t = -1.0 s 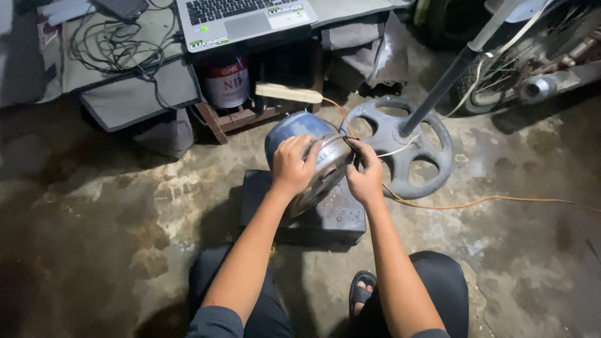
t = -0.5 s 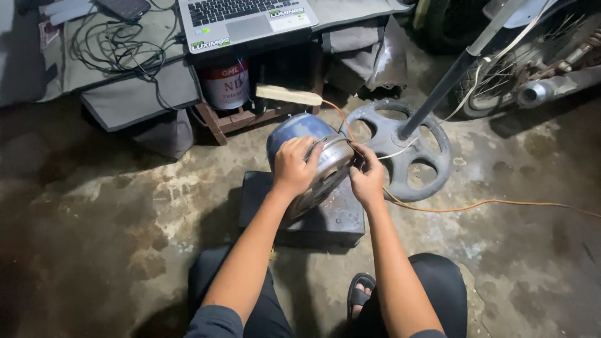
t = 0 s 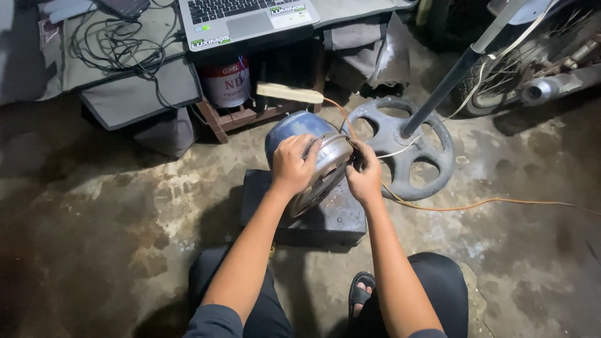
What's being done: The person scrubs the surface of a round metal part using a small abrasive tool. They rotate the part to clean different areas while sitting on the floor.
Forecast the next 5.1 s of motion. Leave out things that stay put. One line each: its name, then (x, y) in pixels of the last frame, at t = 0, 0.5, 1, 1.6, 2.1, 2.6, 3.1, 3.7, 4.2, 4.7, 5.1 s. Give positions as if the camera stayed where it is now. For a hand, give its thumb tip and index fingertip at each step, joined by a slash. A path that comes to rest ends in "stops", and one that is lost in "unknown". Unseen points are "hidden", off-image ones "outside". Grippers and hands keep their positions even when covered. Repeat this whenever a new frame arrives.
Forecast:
round blue and silver metal housing: (310, 161) (309, 161) (309, 161) (308, 161) (309, 161) (309, 161) (309, 162) (307, 160) (293, 165) (277, 178) (280, 177)
folded piece of sandpaper: (356, 159) (356, 158) (356, 158) (356, 158) (355, 159) (355, 166) (355, 169) (358, 161) (341, 169) (322, 178) (321, 174)
left hand: (321, 140)/(316, 146) (319, 140)/(315, 145) (319, 141)/(313, 145) (319, 139)/(314, 145) (320, 139)/(314, 145) (319, 140)/(312, 147) (316, 139)/(312, 146) (311, 139)/(307, 149) (286, 149)/(276, 163) (276, 153)/(257, 168) (276, 157)/(252, 169)
right hand: (351, 170)/(350, 142) (350, 169)/(348, 142) (349, 170)/(350, 141) (350, 172)/(351, 141) (349, 171)/(352, 146) (347, 178)/(349, 155) (349, 182)/(349, 161) (352, 169)/(349, 149) (337, 184)/(329, 153) (318, 201)/(307, 161) (323, 190)/(313, 155)

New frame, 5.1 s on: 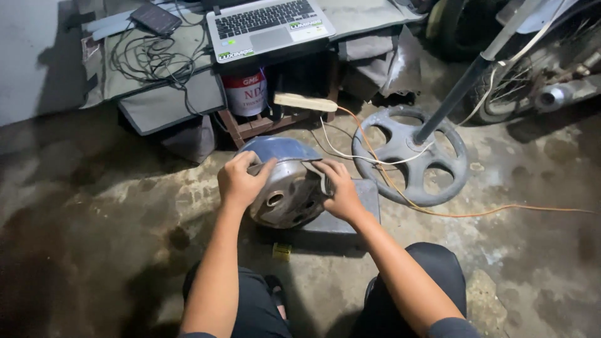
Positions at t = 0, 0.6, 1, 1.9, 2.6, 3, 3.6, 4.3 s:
folded piece of sandpaper: (321, 179) (323, 177) (320, 176) (335, 170) (332, 169) (337, 185) (333, 170) (332, 162)
left hand: (277, 162)/(255, 172) (278, 158)/(259, 172) (280, 159)/(259, 173) (276, 158)/(256, 172) (277, 159)/(258, 172) (278, 160)/(258, 172) (282, 158)/(263, 169) (288, 158)/(273, 166)
right hand: (323, 195)/(313, 161) (323, 194)/(315, 163) (324, 190)/(316, 161) (339, 184)/(335, 164) (335, 181)/(333, 162) (337, 191)/(338, 181) (332, 184)/(336, 165) (324, 189)/(334, 159)

